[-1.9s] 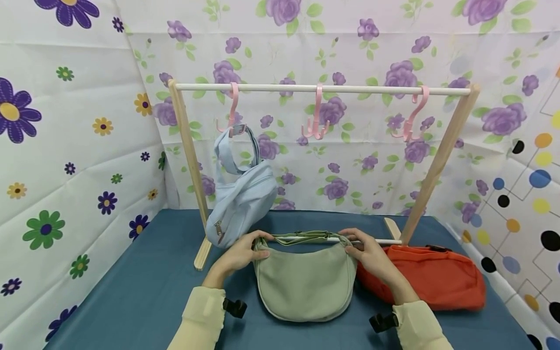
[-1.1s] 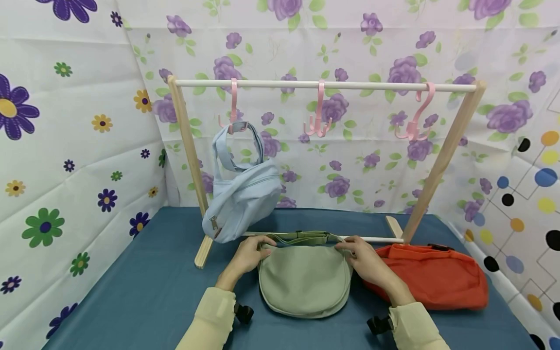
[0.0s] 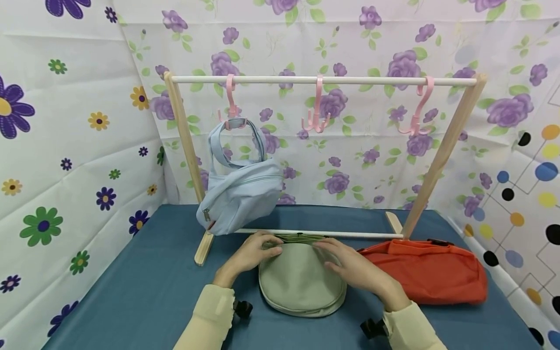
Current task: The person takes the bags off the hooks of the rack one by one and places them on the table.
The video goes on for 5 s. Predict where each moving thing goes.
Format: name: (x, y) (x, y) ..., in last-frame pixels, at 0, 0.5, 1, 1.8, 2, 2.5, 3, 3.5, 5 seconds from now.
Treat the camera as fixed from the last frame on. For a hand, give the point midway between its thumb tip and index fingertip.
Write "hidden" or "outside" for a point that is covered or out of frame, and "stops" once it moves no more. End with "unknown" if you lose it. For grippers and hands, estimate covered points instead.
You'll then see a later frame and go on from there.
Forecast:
left hand: (278, 244) (279, 245) (277, 245) (273, 227) (269, 221) (258, 213) (248, 197) (228, 164) (227, 84)
right hand: (314, 251) (296, 264) (295, 264) (299, 254) (299, 252) (298, 248) (296, 239) (295, 220) (280, 181)

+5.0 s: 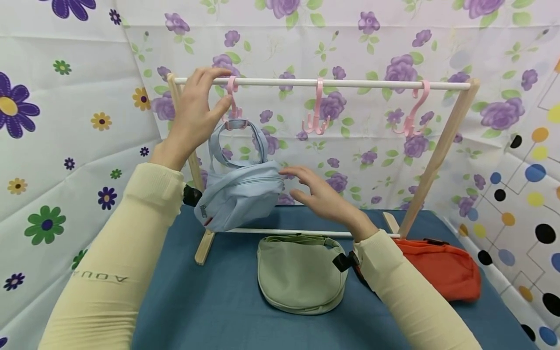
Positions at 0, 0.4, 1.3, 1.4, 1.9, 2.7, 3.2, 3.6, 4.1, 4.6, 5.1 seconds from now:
light blue handbag: (240, 193) (240, 193) (240, 193) (240, 193) (242, 197) (252, 191) (256, 182) (256, 189) (260, 192) (266, 197) (268, 199)
right hand: (280, 182) (279, 178) (268, 153) (266, 149) (254, 133) (254, 126) (247, 113) (245, 117) (248, 123) (253, 126) (255, 128)

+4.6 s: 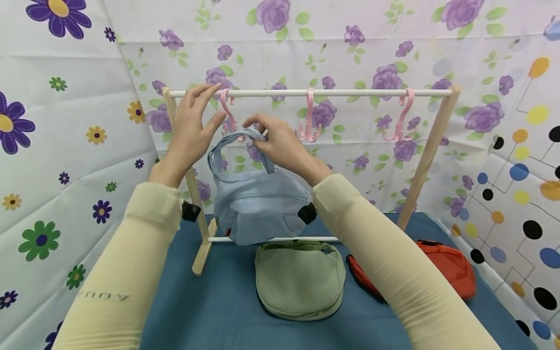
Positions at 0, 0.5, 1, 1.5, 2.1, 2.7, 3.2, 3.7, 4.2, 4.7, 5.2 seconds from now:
light blue handbag: (261, 203) (263, 205) (262, 212) (257, 220) (247, 224) (241, 230) (233, 237) (225, 247) (215, 258) (209, 268) (205, 278)
left hand: (222, 102) (215, 164) (228, 187) (228, 184) (223, 183) (217, 185) (204, 187) (197, 197) (189, 207) (183, 216) (181, 227)
right hand: (247, 135) (249, 136) (254, 138) (258, 143) (265, 152) (264, 197) (258, 203) (252, 212) (240, 223) (234, 231) (233, 236)

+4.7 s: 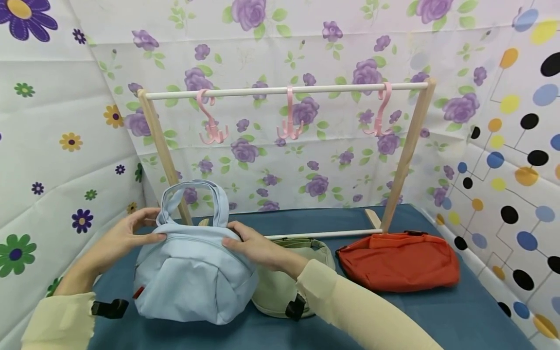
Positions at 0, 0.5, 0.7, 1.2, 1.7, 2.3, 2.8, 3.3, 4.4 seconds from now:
light blue handbag: (194, 272) (191, 282) (189, 287) (182, 300) (179, 308) (181, 313) (183, 312) (183, 312) (188, 313)
left hand: (166, 220) (165, 231) (163, 237) (160, 249) (160, 258) (168, 268) (171, 267) (170, 265) (204, 226)
right hand: (219, 233) (218, 238) (217, 243) (212, 254) (210, 264) (216, 267) (213, 261) (211, 259) (235, 244)

